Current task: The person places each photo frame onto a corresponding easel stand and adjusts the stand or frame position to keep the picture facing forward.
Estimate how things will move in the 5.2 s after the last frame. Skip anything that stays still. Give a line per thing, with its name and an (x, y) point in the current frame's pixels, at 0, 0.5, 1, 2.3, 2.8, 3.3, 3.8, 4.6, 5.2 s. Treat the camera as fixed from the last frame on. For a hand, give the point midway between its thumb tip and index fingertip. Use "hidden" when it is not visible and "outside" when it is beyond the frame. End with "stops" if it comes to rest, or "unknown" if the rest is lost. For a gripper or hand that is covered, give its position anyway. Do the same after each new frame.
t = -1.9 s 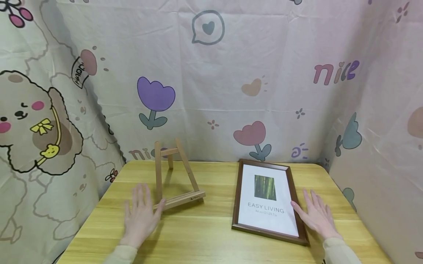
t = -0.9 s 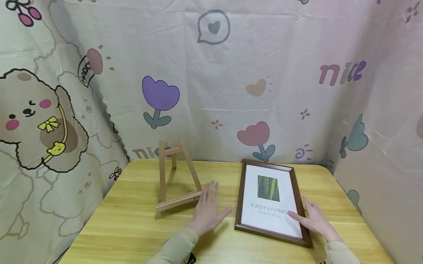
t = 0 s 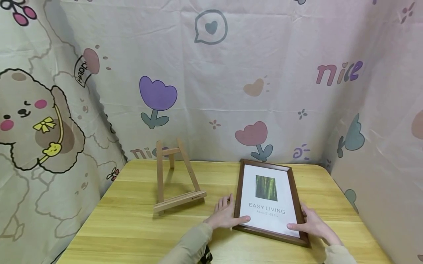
brown wooden photo frame: (268, 200) (268, 200) (268, 200) (267, 197) (267, 194) (266, 194) (266, 190) (265, 182) (261, 175)
left hand: (237, 208) (239, 211) (238, 213) (238, 211) (237, 210) (236, 211) (235, 209) (235, 205) (231, 200)
right hand: (290, 215) (291, 224) (292, 228) (294, 224) (295, 223) (293, 221) (293, 219) (293, 216) (288, 208)

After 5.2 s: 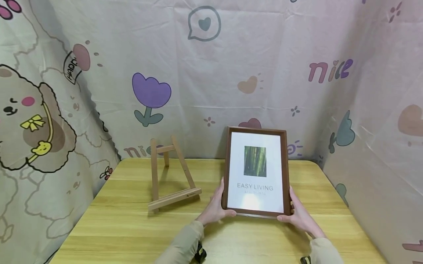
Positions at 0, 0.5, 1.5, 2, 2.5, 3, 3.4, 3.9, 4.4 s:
brown wooden photo frame: (255, 172) (252, 166) (237, 155) (225, 150) (209, 147) (193, 148) (184, 149) (176, 150) (169, 152)
left hand: (225, 197) (223, 193) (208, 185) (196, 181) (181, 182) (165, 184) (155, 186) (147, 187) (140, 188)
right hand: (282, 203) (278, 195) (261, 181) (250, 174) (236, 170) (221, 169) (212, 169) (205, 170) (198, 171)

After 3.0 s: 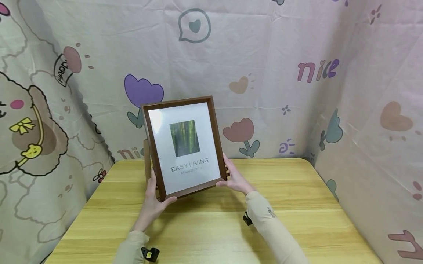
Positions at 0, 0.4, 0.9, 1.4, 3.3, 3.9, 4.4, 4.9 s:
brown wooden photo frame: (186, 148) (177, 149) (169, 151) (162, 152) (160, 155) (160, 155) (162, 154) (166, 154)
left hand: (159, 184) (148, 187) (141, 187) (133, 189) (136, 194) (134, 194) (137, 193) (140, 192)
right hand: (215, 168) (205, 169) (198, 170) (192, 171) (187, 178) (187, 178) (189, 179) (193, 178)

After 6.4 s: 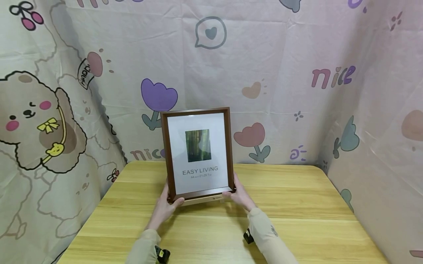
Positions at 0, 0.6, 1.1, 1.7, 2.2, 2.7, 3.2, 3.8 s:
brown wooden photo frame: (199, 155) (206, 155) (211, 154) (217, 155) (221, 155) (224, 155) stops
small wooden easel stand: (200, 177) (207, 178) (212, 177) (217, 177) (221, 177) (223, 177) stops
left hand: (170, 189) (177, 188) (182, 187) (186, 187) (190, 186) (192, 186) (193, 186) unknown
right hand: (223, 182) (229, 184) (234, 184) (238, 186) (242, 187) (245, 187) (246, 187) unknown

